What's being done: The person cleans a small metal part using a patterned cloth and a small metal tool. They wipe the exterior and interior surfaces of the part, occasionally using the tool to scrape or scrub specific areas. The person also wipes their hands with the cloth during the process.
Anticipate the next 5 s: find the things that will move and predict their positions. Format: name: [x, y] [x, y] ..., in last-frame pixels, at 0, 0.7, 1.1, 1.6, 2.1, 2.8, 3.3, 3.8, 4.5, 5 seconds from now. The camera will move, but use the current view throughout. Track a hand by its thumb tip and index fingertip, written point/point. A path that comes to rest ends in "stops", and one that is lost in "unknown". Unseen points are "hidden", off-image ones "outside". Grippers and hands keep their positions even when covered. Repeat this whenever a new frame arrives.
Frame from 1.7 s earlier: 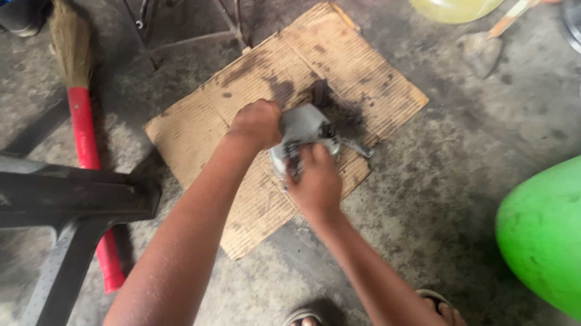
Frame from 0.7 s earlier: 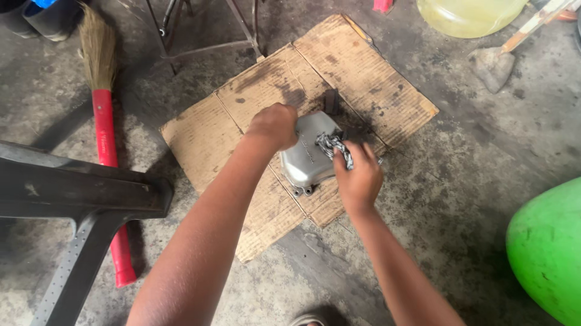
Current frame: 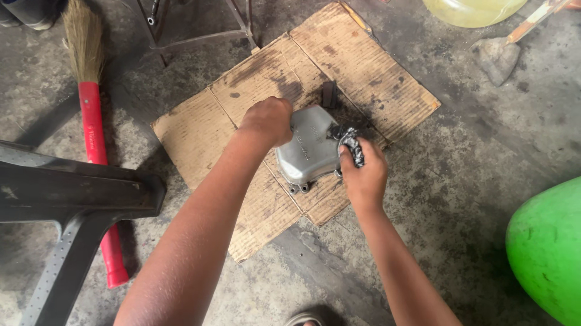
black-and-white patterned cloth: [351, 147] [368, 141] [353, 145] [367, 161] [355, 163] [347, 147] [345, 140] [346, 143] [340, 131] [338, 132]
right hand: [341, 150]/[348, 143] [362, 138]/[369, 140] [353, 153]/[349, 137] [374, 157]/[373, 141] [366, 153]/[358, 140] [344, 167]/[342, 142] [338, 172]/[344, 142] [342, 180]/[343, 148] [340, 155]/[329, 128] [341, 154]/[327, 130]

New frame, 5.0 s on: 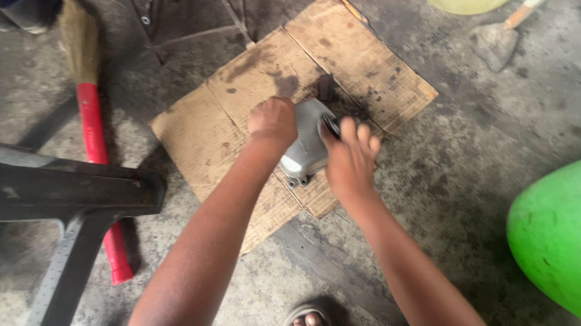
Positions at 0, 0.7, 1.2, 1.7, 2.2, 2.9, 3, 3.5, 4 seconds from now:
black-and-white patterned cloth: [333, 128] [339, 139] [352, 119] [350, 135] [355, 97] [349, 141] [348, 141] [351, 130] [402, 145]
right hand: [337, 150]/[322, 126] [335, 167]/[326, 135] [327, 140]/[324, 118] [340, 165]/[319, 139] [334, 130]/[332, 100] [342, 182]/[309, 155] [340, 187]/[309, 158] [348, 174]/[317, 137] [425, 138]/[407, 118]

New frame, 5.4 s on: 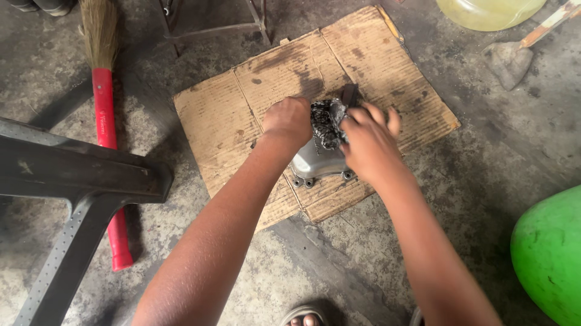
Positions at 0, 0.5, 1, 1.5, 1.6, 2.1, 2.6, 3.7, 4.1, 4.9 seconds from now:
black-and-white patterned cloth: [329, 123] [319, 125] [305, 108] [282, 175] [280, 174] [285, 151] [307, 153] [369, 159] [342, 181] [332, 165]
silver metal engine part: [321, 147] [320, 147] [326, 151] [330, 139] [329, 135] [335, 132] [332, 128] [336, 135] [339, 136] [358, 133]
left hand: [300, 124]/[297, 112] [303, 129]/[299, 113] [291, 125]/[293, 117] [299, 129]/[293, 117] [298, 127]/[297, 112] [297, 123]/[296, 112] [301, 123]/[298, 112] [307, 131]/[301, 114] [306, 131]/[303, 114] [342, 130]/[325, 138]
right hand: [345, 145]/[344, 129] [333, 160]/[330, 136] [311, 138]/[302, 123] [283, 190]/[285, 185] [288, 193]/[284, 182] [294, 152]/[301, 138] [319, 159]/[324, 150] [370, 168]/[370, 169] [342, 192]/[352, 184] [347, 178]/[344, 160]

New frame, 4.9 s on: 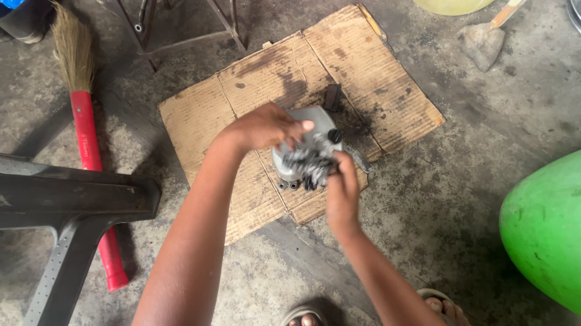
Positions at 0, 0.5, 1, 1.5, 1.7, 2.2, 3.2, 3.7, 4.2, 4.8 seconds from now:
black-and-white patterned cloth: [310, 163] [347, 123] [350, 130] [343, 129] [349, 131] [360, 131] [449, 154] [403, 173] [366, 176] [367, 173]
silver metal engine part: [307, 139] [307, 139] [307, 139] [307, 139] [307, 139] [307, 139] [307, 139] [311, 125] [300, 122] [296, 123]
left hand: [313, 128]/[299, 137] [325, 109]/[328, 113] [300, 62]/[311, 84] [343, 52]/[338, 71] [353, 69]/[346, 78] [423, 170]/[423, 154] [350, 127]/[335, 119] [343, 126]/[336, 129] [339, 127]/[338, 124] [337, 125]/[334, 117]
right hand: [325, 174]/[320, 157] [398, 118]/[393, 118] [416, 110]/[399, 107] [376, 145]/[359, 154] [353, 149]/[341, 160] [371, 122]/[357, 123] [430, 113]/[426, 106] [388, 164]/[382, 163] [348, 168]/[345, 160] [361, 163]/[358, 158]

